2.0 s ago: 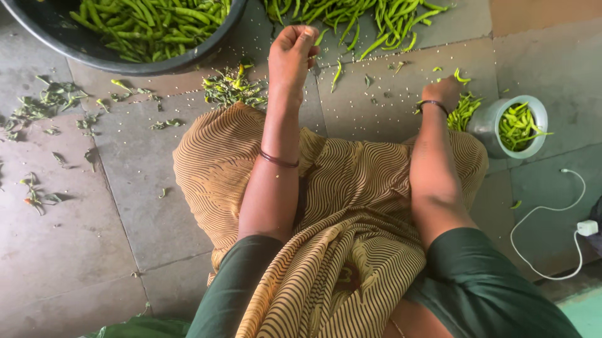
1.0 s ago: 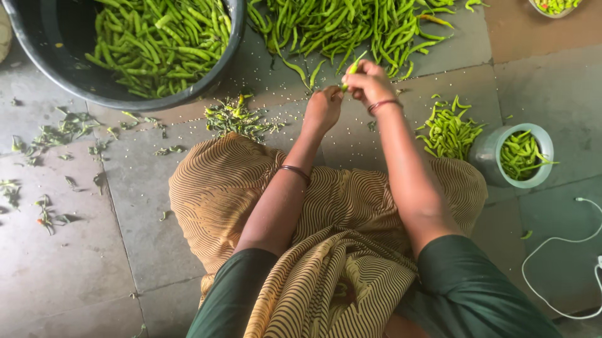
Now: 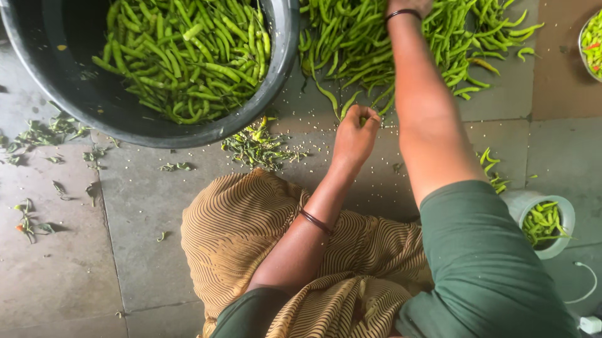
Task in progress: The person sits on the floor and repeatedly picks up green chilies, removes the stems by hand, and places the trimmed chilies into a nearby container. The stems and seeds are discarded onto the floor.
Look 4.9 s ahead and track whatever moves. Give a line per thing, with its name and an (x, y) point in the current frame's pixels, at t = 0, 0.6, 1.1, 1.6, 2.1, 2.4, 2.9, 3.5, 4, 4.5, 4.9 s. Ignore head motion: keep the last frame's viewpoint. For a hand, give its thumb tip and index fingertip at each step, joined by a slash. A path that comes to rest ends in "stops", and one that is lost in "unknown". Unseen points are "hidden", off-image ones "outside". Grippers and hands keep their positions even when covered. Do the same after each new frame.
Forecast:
bunch of long green chilies: hidden hidden hidden (458, 125) (417, 165) (423, 175) (409, 155) (364, 124) (364, 126) (368, 143) (373, 131)
handful of small green chilies: hidden hidden hidden hidden hidden hidden (428, 179) (400, 160) (382, 148) (386, 162) (390, 176)
left hand: (373, 118)/(371, 117) (370, 125)/(368, 122) (356, 125)/(353, 124) (349, 124)/(348, 123) (392, 162)/(390, 158) (394, 162)/(389, 160) (394, 167)/(395, 166) (374, 137)/(370, 134) (372, 135)/(366, 132) (375, 154)/(368, 155) (385, 133)/(375, 129)
right hand: (387, 7)/(389, 0) (404, 113)/(403, 89) (443, 140)/(448, 135) (450, 137)/(445, 138) (425, 148)/(418, 148) (430, 155)/(429, 149) (431, 147)/(425, 147) (397, 137)/(394, 132) (375, 154)/(380, 143) (393, 154)/(408, 151) (390, 151)/(391, 145)

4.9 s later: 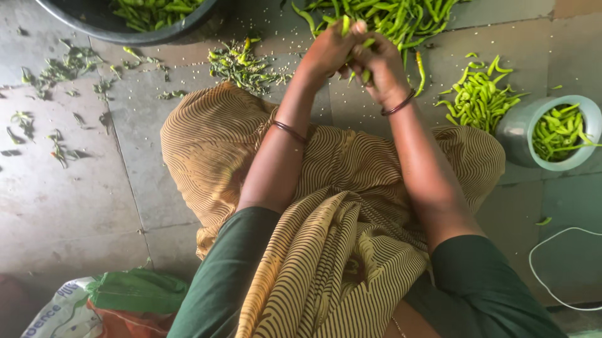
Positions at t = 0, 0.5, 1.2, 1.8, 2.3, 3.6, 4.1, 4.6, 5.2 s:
bunch of long green chilies: (345, 26) (327, 16) (333, 22) (357, 44) (359, 37) hidden hidden hidden hidden
handful of small green chilies: (366, 75) (324, 72) (434, 74) (398, 72) (399, 81) (440, 64) (409, 43) (375, 79) (389, 75)
left hand: (356, 24)/(349, 27) (331, 28)/(326, 28) (347, 40)/(344, 35) (361, 60)/(358, 55) (353, 27)/(361, 38) (370, 18)/(373, 21) (344, 52)/(348, 43) (344, 62)/(338, 65) (350, 55)/(352, 43)
right hand: (362, 44)/(364, 38) (326, 75)/(327, 69) (419, 46)/(419, 41) (385, 37)/(382, 36) (380, 49)/(382, 40) (447, 33)/(446, 32) (400, 51)/(405, 50) (375, 50)/(385, 44) (400, 68)/(400, 63)

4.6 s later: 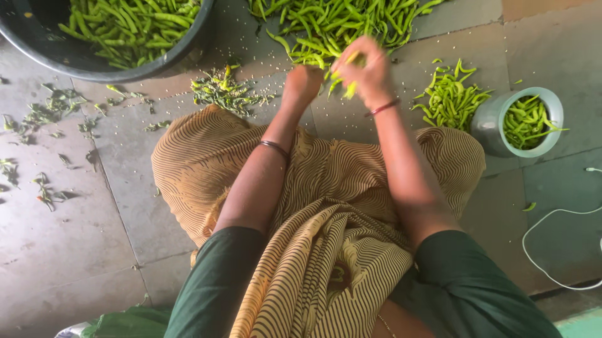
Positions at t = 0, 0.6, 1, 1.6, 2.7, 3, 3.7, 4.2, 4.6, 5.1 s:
handful of small green chilies: (351, 88) (363, 83) (372, 80) (418, 56) hidden hidden hidden hidden hidden hidden
bunch of green chilies: hidden hidden hidden hidden hidden hidden (332, 64) (377, 66) (346, 52) (362, 57)
left hand: (321, 75)/(316, 78) (324, 68)/(324, 57) (333, 69)/(335, 71) (315, 57)/(317, 57) (310, 59)/(311, 62) (322, 60)/(318, 61) (309, 66)/(312, 72) (327, 61)/(322, 70) (327, 78)/(333, 80) (314, 58)/(325, 54)
right hand: (347, 61)/(355, 55) (376, 74)/(375, 70) (356, 55)/(359, 41) (419, 33)/(418, 37) (358, 54)/(362, 47) (374, 53)/(381, 54) (320, 56)/(324, 53) (371, 57)/(380, 53) (335, 58)/(340, 48) (353, 61)/(356, 55)

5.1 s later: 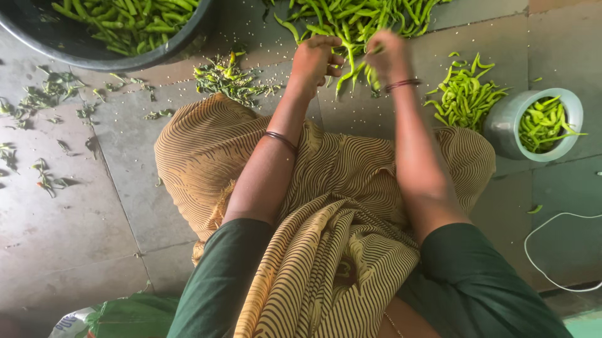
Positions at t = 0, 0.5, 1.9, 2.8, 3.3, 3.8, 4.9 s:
bunch of green chilies: (374, 51) (360, 49) (367, 54) (377, 50) outside hidden hidden
left hand: (326, 49)/(338, 46) (340, 52)/(340, 46) (345, 70)/(343, 80) (344, 50)/(337, 65) (308, 25)/(315, 24) (312, 21)/(314, 29) (340, 54)/(337, 48)
right hand: (366, 54)/(369, 48) (357, 50)/(355, 48) (365, 48)/(365, 40) (371, 49)/(375, 39) outside outside (352, 44)/(358, 33)

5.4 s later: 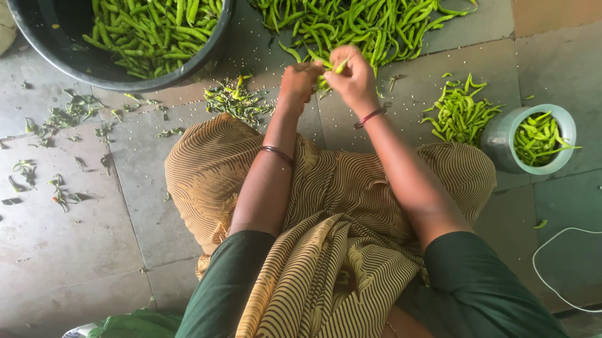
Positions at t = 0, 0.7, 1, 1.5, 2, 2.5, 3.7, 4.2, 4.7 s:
bunch of green chilies: (334, 69) (356, 72) (363, 72) (356, 78) (347, 72) (358, 68) (377, 66) (388, 61) (336, 82)
left hand: (323, 67)/(323, 76) (335, 59)/(334, 76) (339, 74)/(333, 70) (336, 86)/(334, 85) (322, 60)/(326, 70) (341, 83)/(340, 89) (346, 86)/(346, 90) (341, 66)/(341, 80) (329, 49)/(332, 52)
right hand: (328, 76)/(334, 65) (353, 47)/(360, 32) (364, 75)/(367, 65) (363, 88)/(359, 78) (347, 78)/(353, 70) (355, 72)/(358, 65) (369, 65)/(372, 62) (377, 52)/(381, 51) (336, 85)/(336, 76)

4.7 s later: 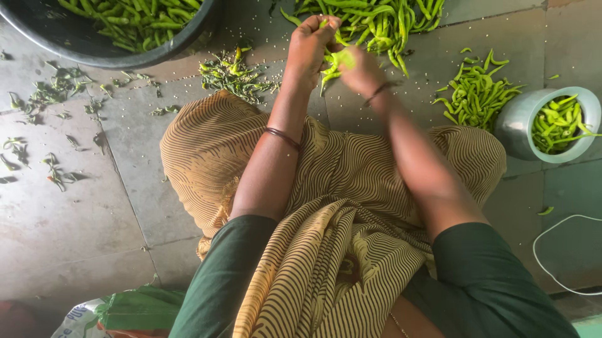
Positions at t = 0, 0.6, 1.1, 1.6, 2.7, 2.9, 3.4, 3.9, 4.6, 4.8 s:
bunch of green chilies: (340, 58) (373, 46) (370, 39) (370, 47) (381, 32) (364, 44) (345, 32) hidden hidden hidden
left hand: (335, 20)/(337, 24) (351, 64)/(350, 61) (329, 41)/(333, 51) (346, 59)/(345, 46) (340, 45)/(337, 34) (342, 63)/(336, 65) (319, 33)/(319, 37) (335, 30)/(325, 27) (365, 27)/(363, 8) (361, 29)/(364, 14)
right hand: (341, 62)/(341, 52) (368, 38)/(369, 31) (355, 57)/(364, 51) (365, 45)/(359, 51) (379, 46)/(386, 32) (365, 43)/(368, 38) (323, 38)/(336, 26) outside (369, 35)/(343, 29) (385, 38)/(372, 24)

